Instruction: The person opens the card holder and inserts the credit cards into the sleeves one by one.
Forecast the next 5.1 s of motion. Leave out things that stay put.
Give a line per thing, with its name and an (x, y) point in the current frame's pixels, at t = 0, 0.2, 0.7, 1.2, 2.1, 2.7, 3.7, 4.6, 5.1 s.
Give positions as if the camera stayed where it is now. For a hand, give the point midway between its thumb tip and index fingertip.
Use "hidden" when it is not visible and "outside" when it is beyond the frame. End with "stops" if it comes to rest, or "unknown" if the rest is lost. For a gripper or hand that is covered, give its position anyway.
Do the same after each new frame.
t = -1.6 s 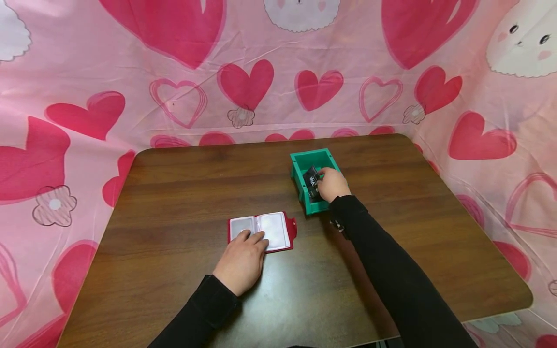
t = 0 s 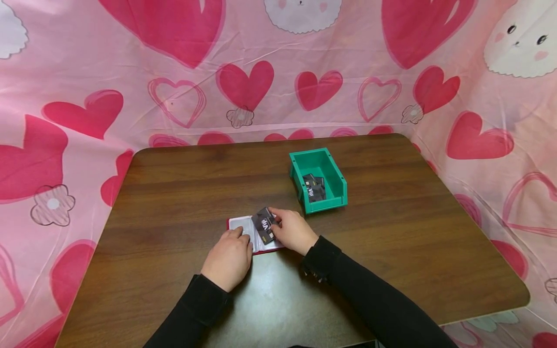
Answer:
black VIP card: (265, 225) (263, 227) (257, 231) (250, 234) (242, 233) (241, 233) (242, 234) (245, 236) hidden
left hand: (245, 244) (245, 244) (242, 241) (243, 239) (248, 241) (247, 242) (247, 242) (229, 234) (257, 246)
right hand: (265, 220) (263, 222) (258, 227) (251, 228) (251, 228) (267, 231) (263, 217) (253, 235) (259, 226)

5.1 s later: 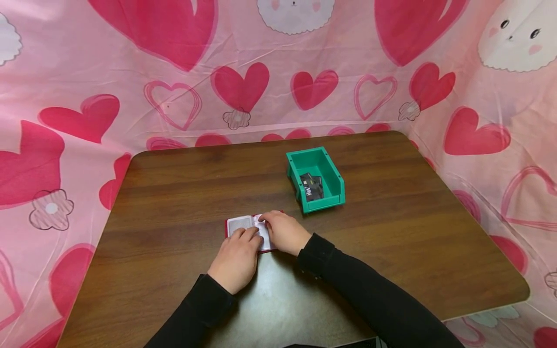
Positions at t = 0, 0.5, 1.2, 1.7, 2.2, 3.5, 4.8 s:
black VIP card: (313, 189) (313, 189) (311, 185) (309, 186) (311, 185) (270, 214) (256, 230)
left hand: (255, 246) (258, 248) (260, 250) (259, 249) (258, 248) (255, 244) (239, 239)
right hand: (257, 226) (263, 213) (306, 186) (306, 188) (310, 182) (267, 205) (255, 223)

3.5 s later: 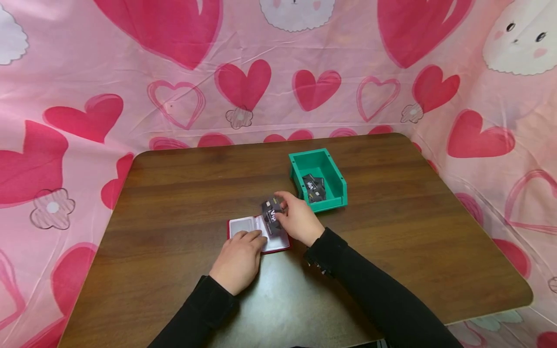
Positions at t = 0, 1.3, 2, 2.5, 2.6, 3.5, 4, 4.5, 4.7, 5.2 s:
black VIP card: (273, 216) (260, 231) (250, 234) (243, 234) (243, 234) (241, 233) (241, 233) (241, 233) (240, 234) (244, 236)
left hand: (258, 245) (242, 240) (244, 239) (248, 240) (248, 241) (247, 242) (247, 242) (247, 242) (243, 243) (227, 235)
right hand: (270, 206) (259, 224) (251, 226) (247, 229) (248, 229) (264, 231) (262, 210) (256, 226) (254, 230) (253, 234)

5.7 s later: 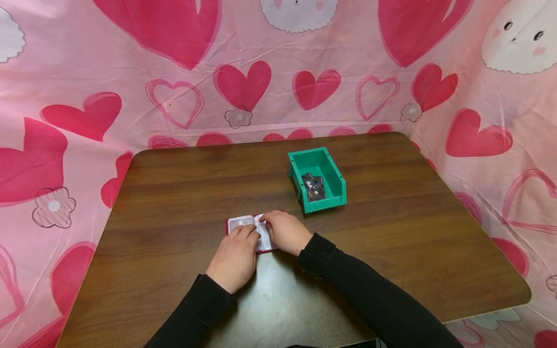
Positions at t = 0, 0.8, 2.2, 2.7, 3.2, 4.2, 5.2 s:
black VIP card: (312, 185) (312, 185) (310, 182) (312, 178) (308, 171) (264, 224) (256, 231)
left hand: (253, 242) (260, 248) (259, 248) (260, 248) (259, 248) (250, 245) (239, 238)
right hand: (258, 225) (277, 194) (310, 186) (315, 175) (311, 160) (263, 215) (256, 225)

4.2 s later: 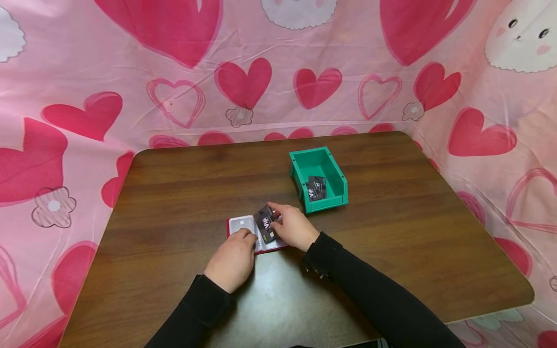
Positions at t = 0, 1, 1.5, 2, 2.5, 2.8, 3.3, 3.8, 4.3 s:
black VIP card: (266, 223) (257, 231) (251, 233) (244, 234) stops
left hand: (251, 245) (241, 238) stops
right hand: (265, 215) (257, 225) (253, 226) (250, 228) (251, 228) (265, 228) (263, 230) (264, 208) (259, 224)

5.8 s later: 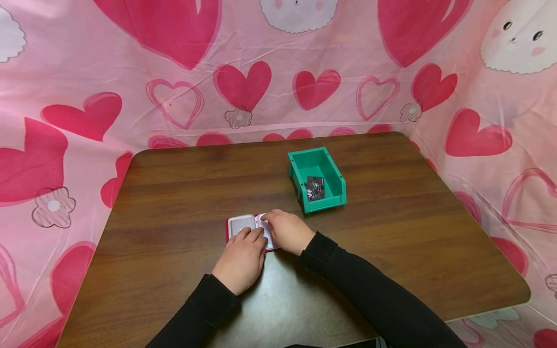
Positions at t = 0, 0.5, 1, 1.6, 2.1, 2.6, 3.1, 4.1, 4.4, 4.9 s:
black VIP card: (314, 189) (314, 189) (312, 189) (311, 187) (312, 186) (317, 174) (289, 189) (263, 225) (263, 228) (256, 231)
left hand: (261, 248) (263, 249) (264, 250) (264, 251) (264, 250) (264, 251) (264, 250) (248, 241) stops
right hand: (260, 224) (268, 209) (308, 182) (309, 190) (310, 183) (319, 165) (290, 178) (261, 216) (260, 219) (256, 223)

